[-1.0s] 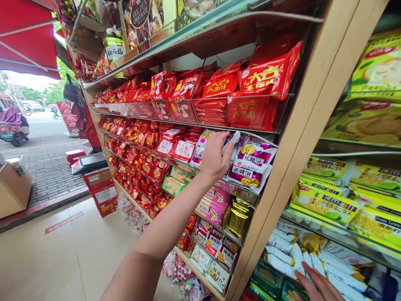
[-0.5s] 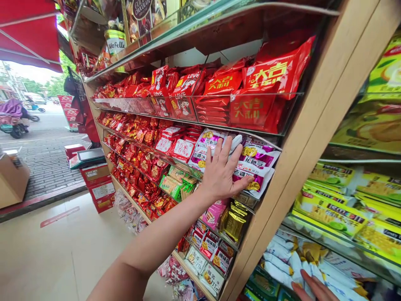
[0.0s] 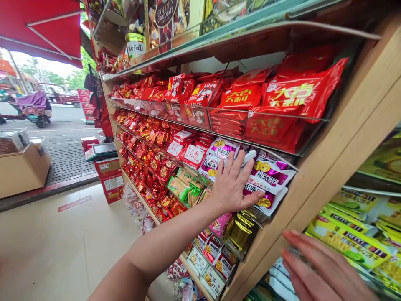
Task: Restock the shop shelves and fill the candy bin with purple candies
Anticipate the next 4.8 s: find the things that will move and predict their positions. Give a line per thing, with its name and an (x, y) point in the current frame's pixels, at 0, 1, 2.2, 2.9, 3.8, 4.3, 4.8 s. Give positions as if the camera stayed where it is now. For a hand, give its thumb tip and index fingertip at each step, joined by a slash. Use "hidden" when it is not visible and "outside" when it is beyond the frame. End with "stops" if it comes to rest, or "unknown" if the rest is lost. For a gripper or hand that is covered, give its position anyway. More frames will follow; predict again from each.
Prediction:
purple and white pastry packet: hidden hidden (266, 187) (260, 190) (256, 186) stops
left hand: (264, 197)/(254, 161) (250, 186)/(251, 159) (243, 185)/(253, 184) (243, 192)/(250, 189) (243, 192)/(252, 184) (241, 193)/(251, 183) (238, 187)/(250, 174)

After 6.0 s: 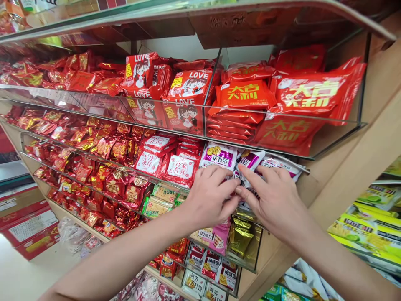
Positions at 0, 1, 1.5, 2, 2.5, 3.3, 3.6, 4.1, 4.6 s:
purple and white pastry packet: (249, 163) (250, 252) (256, 212) (260, 183) (252, 171) (249, 166) (246, 162) (245, 164) (248, 160)
left hand: (237, 193)/(240, 182) (249, 259)/(242, 212) (225, 235)/(222, 208) (230, 229)/(234, 203) (227, 227)/(234, 203) (218, 208)/(225, 189) (206, 156)/(204, 149) (208, 151)/(207, 148) (213, 152)/(211, 150)

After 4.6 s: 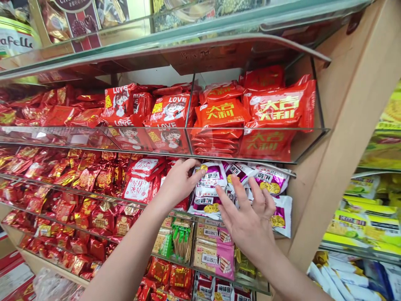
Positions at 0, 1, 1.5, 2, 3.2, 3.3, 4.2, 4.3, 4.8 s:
purple and white pastry packet: (239, 173) (236, 174) (236, 174) (236, 174) (236, 174) (236, 174) (236, 174) (234, 176) (225, 171)
purple and white pastry packet: (210, 174) (192, 199) (216, 232) (216, 241) (210, 238) (210, 243) (205, 299) outside outside
purple and white pastry packet: hidden (214, 169) (214, 169) (209, 175) (196, 174) (193, 181) (203, 234) (204, 239) (205, 255)
left hand: (204, 169)/(202, 167) (175, 201)/(176, 201) (199, 223)/(201, 225) (204, 225)/(206, 232) (201, 221)/(205, 225) (199, 222)/(203, 224) (197, 250)/(210, 242) (198, 255)/(211, 247) (196, 276)/(211, 264)
right hand: (219, 206)/(216, 187) (219, 209)/(218, 194) (222, 182)/(218, 173) (207, 173)/(216, 170) (190, 193)/(186, 203) (189, 209)/(182, 216) (234, 219)/(231, 200) (234, 199)/(235, 182) (230, 182)/(226, 180)

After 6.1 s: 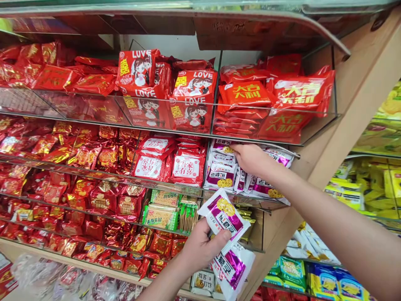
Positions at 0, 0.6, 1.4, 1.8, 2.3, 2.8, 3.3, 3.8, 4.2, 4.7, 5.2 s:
purple and white pastry packet: (231, 267) (227, 265) (238, 290) (224, 258) (219, 272) (218, 272) (221, 219) (252, 229) (253, 219) (278, 154) (226, 150)
purple and white pastry packet: (224, 217) (220, 217) (250, 232) (265, 161) (231, 150) (223, 150) (227, 150) (227, 150) (227, 150) (227, 150) hidden
left hand: (229, 232)/(233, 227) (223, 230)/(228, 227) (245, 245)/(246, 237) (223, 218)/(223, 211) (220, 233)/(220, 232) (222, 235)/(221, 237) (212, 196)/(210, 199) (236, 196)/(239, 200) (246, 211)/(243, 206) (230, 190)/(234, 179) (234, 173)/(236, 156)
right hand: (235, 152)/(228, 150) (218, 154)/(225, 161) (256, 227)/(249, 197) (273, 174)/(293, 165) (239, 158)/(241, 160) (231, 151)/(235, 156) (237, 189)/(235, 176) (262, 212)/(260, 205) (257, 229)/(261, 201) (279, 168)/(293, 154) (241, 152)/(233, 147)

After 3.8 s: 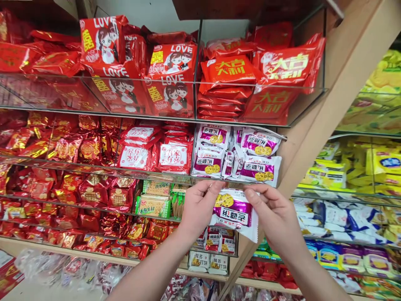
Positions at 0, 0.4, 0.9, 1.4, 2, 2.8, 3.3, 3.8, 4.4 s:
purple and white pastry packet: (258, 170) (258, 170) (258, 170) hidden hidden (250, 162) (257, 164) (260, 173) (260, 173)
purple and white pastry packet: (234, 212) (234, 203) (258, 136) (211, 137) (212, 137) (217, 139) stops
left hand: (220, 183)/(224, 186) (228, 197)/(227, 192) (212, 176)/(215, 165) (219, 160)/(221, 143) (236, 162)/(236, 142) (243, 168)/(247, 145) (239, 184)/(246, 156) (205, 197)/(220, 180) (177, 295)/(189, 287)
right hand: (244, 196)/(244, 190) (239, 212)/(245, 186) (261, 152)/(275, 136) (226, 139)/(218, 134) (244, 151)/(246, 145) (257, 176)/(255, 156) (254, 199)/(257, 174) (274, 255)/(271, 240) (233, 212)/(233, 213)

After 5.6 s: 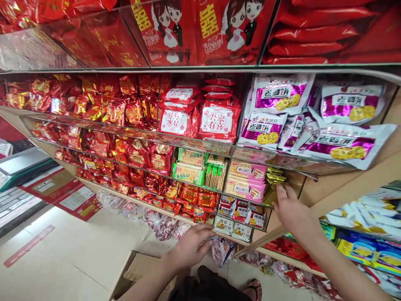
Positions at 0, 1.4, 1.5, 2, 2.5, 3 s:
green cracker packet: (192, 156) (197, 159) (197, 158) (174, 170) (202, 202) (179, 233)
left hand: (210, 241)/(218, 235) (195, 163)/(197, 158) (191, 167)/(195, 164) (172, 172)/(162, 172) (192, 199)/(187, 204) (168, 229)/(170, 227)
right hand: (277, 199)/(278, 185) (273, 218)/(276, 207) (273, 218)/(276, 207) (274, 219)/(276, 207) (217, 212)/(219, 192) (194, 164)/(188, 158)

